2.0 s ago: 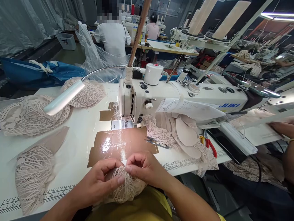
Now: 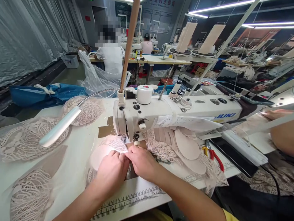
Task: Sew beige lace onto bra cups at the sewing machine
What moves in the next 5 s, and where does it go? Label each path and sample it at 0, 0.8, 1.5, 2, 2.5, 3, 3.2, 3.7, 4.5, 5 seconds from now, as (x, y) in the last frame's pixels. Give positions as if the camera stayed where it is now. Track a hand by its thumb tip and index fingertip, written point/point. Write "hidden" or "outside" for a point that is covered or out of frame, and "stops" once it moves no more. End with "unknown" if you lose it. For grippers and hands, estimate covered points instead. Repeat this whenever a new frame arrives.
beige lace bra cup: (107, 153) (108, 148) (107, 145) (87, 158) (79, 171) (82, 169) (77, 165) (43, 182) stops
beige lace bra cup: (33, 189) (33, 189) (33, 189) (33, 189) outside outside (228, 181) (109, 216) outside (119, 209)
left hand: (127, 158)/(124, 166) (123, 149)/(127, 147) (120, 145)/(121, 147) (100, 155)/(103, 143) outside/(2, 220) (79, 185)/(88, 176) (83, 184)/(84, 170) outside/(93, 199) outside/(111, 217) (88, 212)/(108, 187)
right hand: (133, 158)/(129, 161) (132, 150)/(125, 146) (134, 152)/(126, 147) (130, 149)/(124, 145) (119, 170)/(114, 156) outside/(116, 205) (206, 201)/(200, 176) outside (123, 215)/(129, 193) (125, 209)/(128, 213)

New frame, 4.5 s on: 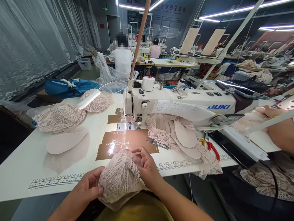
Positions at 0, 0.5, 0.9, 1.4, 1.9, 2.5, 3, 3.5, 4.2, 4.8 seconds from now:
beige lace bra cup: (120, 178) (123, 170) (124, 163) (120, 173) (122, 173) (124, 170) (118, 150) (114, 137) (115, 133) (115, 131)
left hand: (108, 187)/(117, 174) (101, 164)/(115, 155) (108, 181)/(103, 185) (121, 173)/(124, 170) (120, 156)/(119, 166) (121, 154)/(118, 164) unknown
right hand: (127, 165)/(132, 157) (129, 161)/(131, 168) (136, 151)/(137, 151) (123, 160)/(124, 164) (125, 154)/(126, 157) (126, 152)/(125, 156) (138, 137)/(137, 138) (137, 135)/(131, 137) (135, 134)/(130, 133) (136, 135)/(130, 131)

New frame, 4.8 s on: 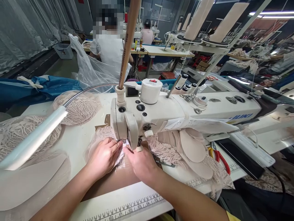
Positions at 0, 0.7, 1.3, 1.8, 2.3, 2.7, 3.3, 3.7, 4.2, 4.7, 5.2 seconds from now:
beige lace bra cup: (105, 149) (109, 186) (109, 187) (108, 187) (117, 184) (113, 176) (103, 166) (102, 168) (101, 167) (101, 166) (102, 156)
left hand: (120, 149)/(121, 150) (105, 176)/(116, 165) unknown
right hand: (133, 154)/(125, 147) (133, 163)/(121, 161) (131, 166)/(123, 165) (131, 166)/(126, 168) (133, 159)/(127, 156) (132, 158)/(126, 153) (135, 154)/(129, 154) (138, 160)/(130, 159) (138, 170)/(133, 171) (136, 170)/(134, 172) (134, 160)/(130, 162)

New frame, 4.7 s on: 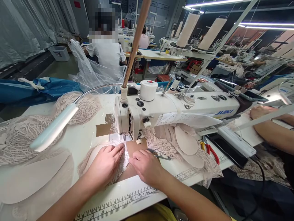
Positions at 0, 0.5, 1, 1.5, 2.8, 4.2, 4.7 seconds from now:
beige lace bra cup: (104, 161) (104, 152) (102, 143) (100, 140) (111, 163) (108, 154) (108, 153)
left hand: (116, 158)/(124, 149) (114, 148)/(124, 143) (116, 150)/(125, 146) (117, 144)/(126, 142) (115, 148)/(112, 152) (118, 153)/(124, 147) (118, 153)/(124, 149)
right hand: (137, 163)/(134, 165) (134, 155)/(131, 156) (134, 151)/(128, 149) (133, 147)/(124, 141) (134, 146)/(128, 144) (128, 156)/(129, 157) (136, 148)/(129, 145)

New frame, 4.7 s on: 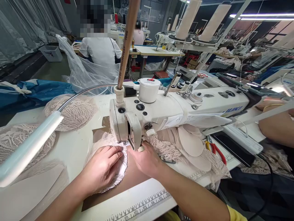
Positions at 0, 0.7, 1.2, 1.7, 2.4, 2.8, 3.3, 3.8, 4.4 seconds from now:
beige lace bra cup: (107, 162) (106, 162) (106, 162) (106, 160) (106, 156) (105, 152) (104, 152) (103, 151) (101, 151)
left hand: (117, 161)/(124, 156) (117, 161)/(124, 154) (116, 162)/(127, 151) (116, 159)/(125, 150) (117, 156)/(124, 155) (118, 153)/(121, 151) (121, 162)/(125, 153) (121, 160)/(126, 153) (120, 161)/(125, 155)
right hand: (137, 153)/(129, 150) (138, 152)/(130, 153) (135, 153)/(128, 151) (134, 153)/(126, 148) (134, 155)/(127, 152) (132, 153)/(125, 149) (132, 151)/(126, 148) (133, 155)/(125, 150) (132, 157)/(126, 156)

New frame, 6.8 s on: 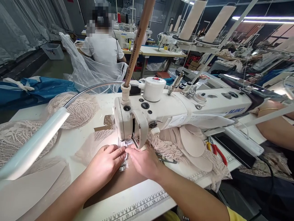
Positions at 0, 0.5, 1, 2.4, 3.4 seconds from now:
beige lace bra cup: (31, 189) (31, 189) (31, 189) (31, 189) outside
beige lace bra cup: (99, 151) (99, 150) (99, 151) (95, 138) (82, 149)
left hand: (123, 159)/(127, 155) (124, 157)/(126, 154) (123, 158)/(127, 155) (110, 142)/(113, 138) (90, 204)/(97, 178)

